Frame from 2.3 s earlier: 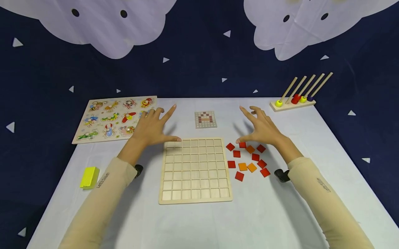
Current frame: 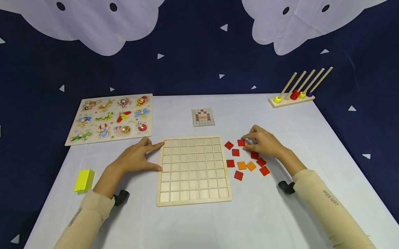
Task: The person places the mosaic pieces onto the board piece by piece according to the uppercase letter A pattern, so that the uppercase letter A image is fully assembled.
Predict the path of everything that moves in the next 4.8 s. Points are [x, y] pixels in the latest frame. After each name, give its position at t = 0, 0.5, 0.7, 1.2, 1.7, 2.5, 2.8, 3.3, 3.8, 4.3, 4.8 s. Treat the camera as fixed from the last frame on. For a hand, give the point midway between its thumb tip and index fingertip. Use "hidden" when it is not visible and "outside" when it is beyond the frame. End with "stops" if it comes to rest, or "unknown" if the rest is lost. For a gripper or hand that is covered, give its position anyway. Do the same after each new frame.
red square mosaic tile: [241, 142] [240, 142] [240, 143] [232, 140] [215, 140] [196, 140] [193, 141] stops
right hand: [244, 144] [242, 144] [242, 144] [234, 143] [218, 141] [197, 141] [194, 142] [193, 143] [195, 141] [217, 142] [229, 146]

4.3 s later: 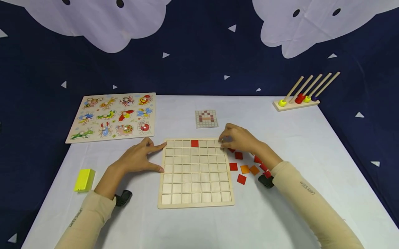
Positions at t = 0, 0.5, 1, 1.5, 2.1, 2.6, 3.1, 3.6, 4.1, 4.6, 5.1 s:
red square mosaic tile: hidden [231, 147] [233, 148] [230, 145] [214, 147] [202, 147] [193, 150] [188, 152] stops
right hand: [221, 144] [233, 149] [235, 149] [233, 147] [217, 148] [204, 148] [195, 152] [189, 153] [189, 153] [189, 152] [208, 148]

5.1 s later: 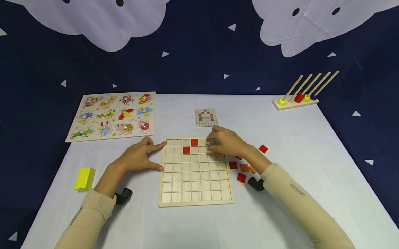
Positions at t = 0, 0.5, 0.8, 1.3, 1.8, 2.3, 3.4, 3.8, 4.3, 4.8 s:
red square mosaic tile: [239, 156] [239, 156] [239, 156] [240, 155] [238, 155] [226, 151] [195, 157] [187, 156] [179, 158] [178, 158]
right hand: [208, 147] [228, 152] [236, 157] [242, 158] [241, 157] [229, 153] [197, 157] [189, 157] [181, 159] [180, 159]

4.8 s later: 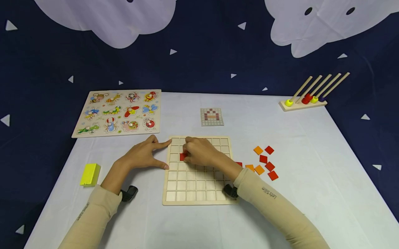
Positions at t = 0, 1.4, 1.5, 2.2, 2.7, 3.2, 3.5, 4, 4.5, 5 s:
red square mosaic tile: [239, 164] [239, 164] [239, 164] [239, 166] [239, 165] [239, 164] [234, 161] [217, 162] [203, 163] [193, 164]
right hand: [185, 158] [219, 156] [222, 158] [238, 167] [240, 168] [240, 166] [234, 163] [218, 163] [204, 165] [195, 167]

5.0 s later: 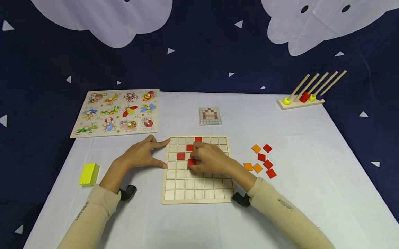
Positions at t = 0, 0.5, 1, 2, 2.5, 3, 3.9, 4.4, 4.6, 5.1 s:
red square mosaic tile: [191, 163] [184, 165] [180, 164] stops
red square mosaic tile: [245, 177] [245, 177] [245, 177] [245, 177] [245, 177] [245, 175] [243, 173] [231, 169] [226, 168] [208, 168]
right hand: [194, 166] [186, 167] [183, 168] [196, 164] [226, 169] [243, 177] [245, 175] [231, 171] [226, 170] [210, 171]

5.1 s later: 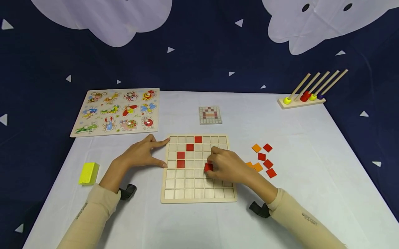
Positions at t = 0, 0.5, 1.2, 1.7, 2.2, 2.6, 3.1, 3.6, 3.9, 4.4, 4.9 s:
red square mosaic tile: [208, 168] [195, 169] [185, 172] [181, 173] stops
right hand: [210, 171] [196, 172] [187, 176] [183, 176] [181, 176] [181, 175] [204, 166] [233, 157] [248, 156] [262, 159] [263, 159]

